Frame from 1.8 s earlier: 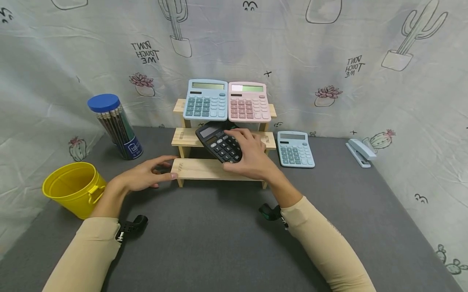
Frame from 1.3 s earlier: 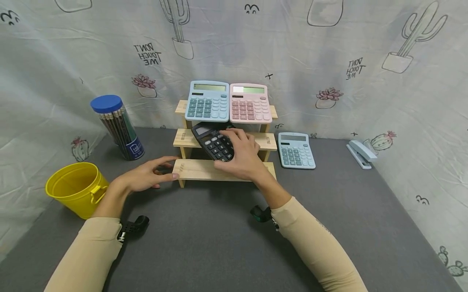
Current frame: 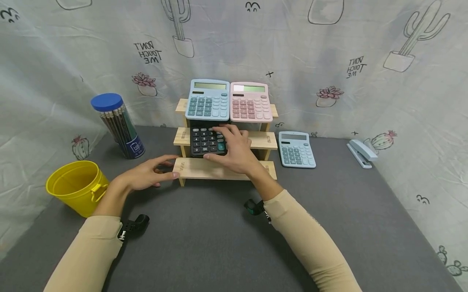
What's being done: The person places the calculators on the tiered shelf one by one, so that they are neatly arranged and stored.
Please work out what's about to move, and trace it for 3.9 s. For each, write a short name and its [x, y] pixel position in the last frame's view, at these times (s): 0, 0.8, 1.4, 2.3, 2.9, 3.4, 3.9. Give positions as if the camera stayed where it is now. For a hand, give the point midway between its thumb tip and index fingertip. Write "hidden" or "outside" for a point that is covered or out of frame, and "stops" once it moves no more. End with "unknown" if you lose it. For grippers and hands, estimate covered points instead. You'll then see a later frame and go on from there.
right hand: [205, 142] [199, 139] [197, 138] [213, 152] [241, 158] [266, 152] [281, 147]

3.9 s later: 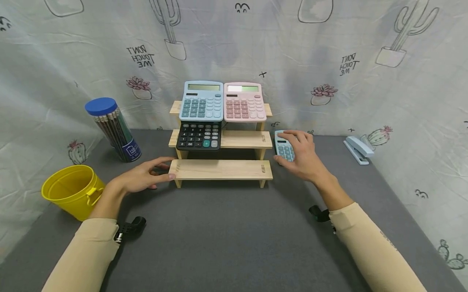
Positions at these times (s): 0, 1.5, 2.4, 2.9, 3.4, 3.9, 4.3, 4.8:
light blue calculator: [293, 148] [293, 148] [292, 149] [294, 150] [301, 149] [302, 151] [299, 149] [279, 151]
right hand: [275, 146] [281, 145] [284, 146] [287, 147] [295, 150] [298, 154] [294, 153] [275, 158]

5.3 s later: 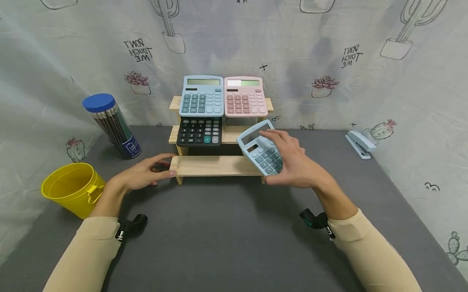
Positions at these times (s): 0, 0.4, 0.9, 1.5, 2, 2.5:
light blue calculator: [265, 148] [257, 146] [249, 139] [244, 133] [244, 133] [242, 130]
right hand: [259, 156] [250, 155] [242, 147] [232, 138] [237, 142] [235, 138]

